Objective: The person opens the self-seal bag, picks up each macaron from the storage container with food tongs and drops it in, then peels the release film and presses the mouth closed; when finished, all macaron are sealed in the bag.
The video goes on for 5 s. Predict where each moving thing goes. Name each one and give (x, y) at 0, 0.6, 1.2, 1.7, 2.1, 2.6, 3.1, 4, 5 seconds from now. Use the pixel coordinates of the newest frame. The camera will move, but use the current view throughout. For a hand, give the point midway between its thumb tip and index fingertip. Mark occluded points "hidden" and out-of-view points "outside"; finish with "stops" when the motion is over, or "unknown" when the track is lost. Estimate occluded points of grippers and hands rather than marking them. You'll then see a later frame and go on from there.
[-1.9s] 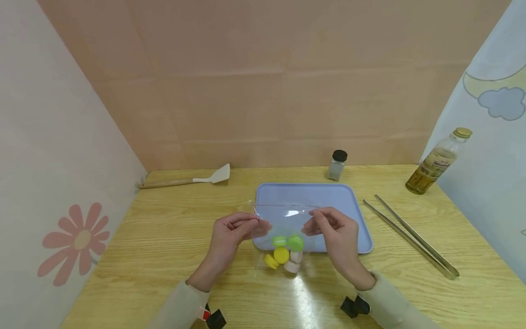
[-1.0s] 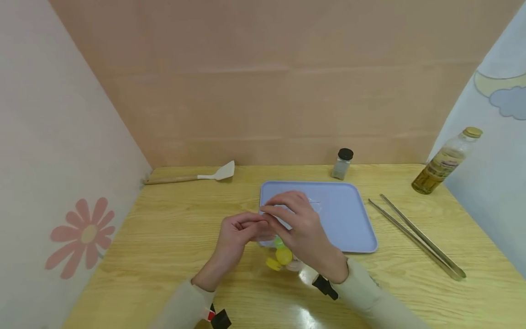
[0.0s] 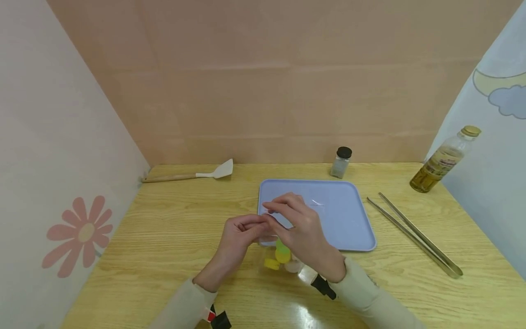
thin release film strip: hidden hidden hidden hidden hidden hidden hidden (306, 203) (324, 196)
right hand: (266, 213) (267, 216) (268, 216) (269, 216) (271, 213) (272, 210) (275, 212) (292, 199) (335, 174)

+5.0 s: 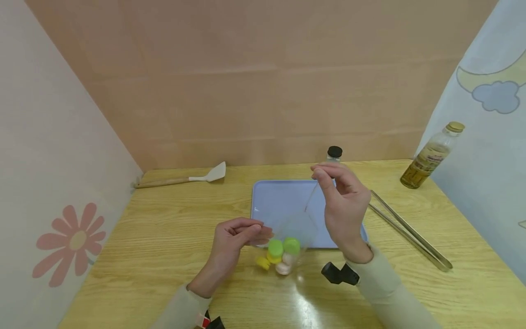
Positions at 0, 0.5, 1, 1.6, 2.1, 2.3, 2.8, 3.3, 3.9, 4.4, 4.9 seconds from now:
thin release film strip: (311, 195) (321, 192) (330, 192) (344, 184) (371, 221) (378, 228) (380, 232) hidden hidden hidden hidden
right hand: (321, 173) (334, 162) (353, 149) (355, 158) (370, 186) (376, 196) (377, 203) (377, 211) (379, 213) stops

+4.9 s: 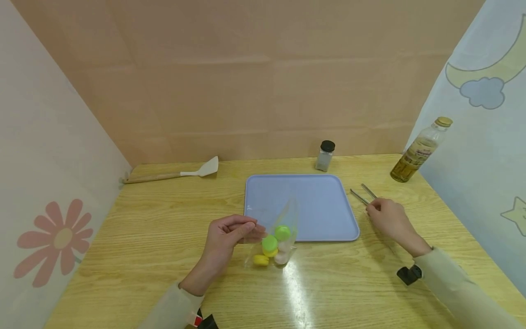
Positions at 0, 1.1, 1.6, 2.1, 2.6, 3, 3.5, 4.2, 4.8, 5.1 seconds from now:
left hand: (259, 227) (258, 225) (255, 222) (245, 213) (244, 212) (243, 213) (242, 212) (240, 216) stops
right hand: (374, 208) (299, 216) (294, 212) (302, 207) (303, 204) (302, 205) (304, 208) (307, 210) (310, 214) (310, 214)

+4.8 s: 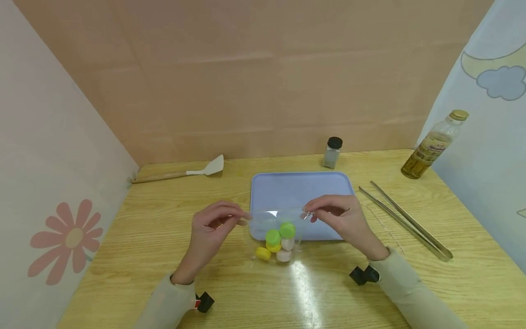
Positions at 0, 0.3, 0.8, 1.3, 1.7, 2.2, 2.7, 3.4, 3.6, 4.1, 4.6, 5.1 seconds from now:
left hand: (244, 219) (245, 220) (245, 220) (245, 220) (246, 219) (246, 220) (246, 217) (246, 215) (246, 215) (249, 214) (249, 214) (256, 212)
right hand: (316, 214) (316, 214) (317, 212) (317, 214) (317, 214) (317, 214) (316, 213) (312, 212) (312, 210) (308, 206) (296, 214) (289, 218)

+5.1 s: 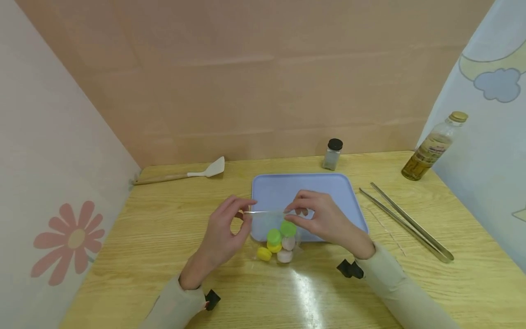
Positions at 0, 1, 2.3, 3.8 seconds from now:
clear self-seal bag of macarons: (276, 237) (277, 238) (276, 240) (218, 244)
left hand: (257, 212) (279, 222) (251, 227) (181, 229)
right hand: (289, 219) (287, 223) (313, 225) (248, 223)

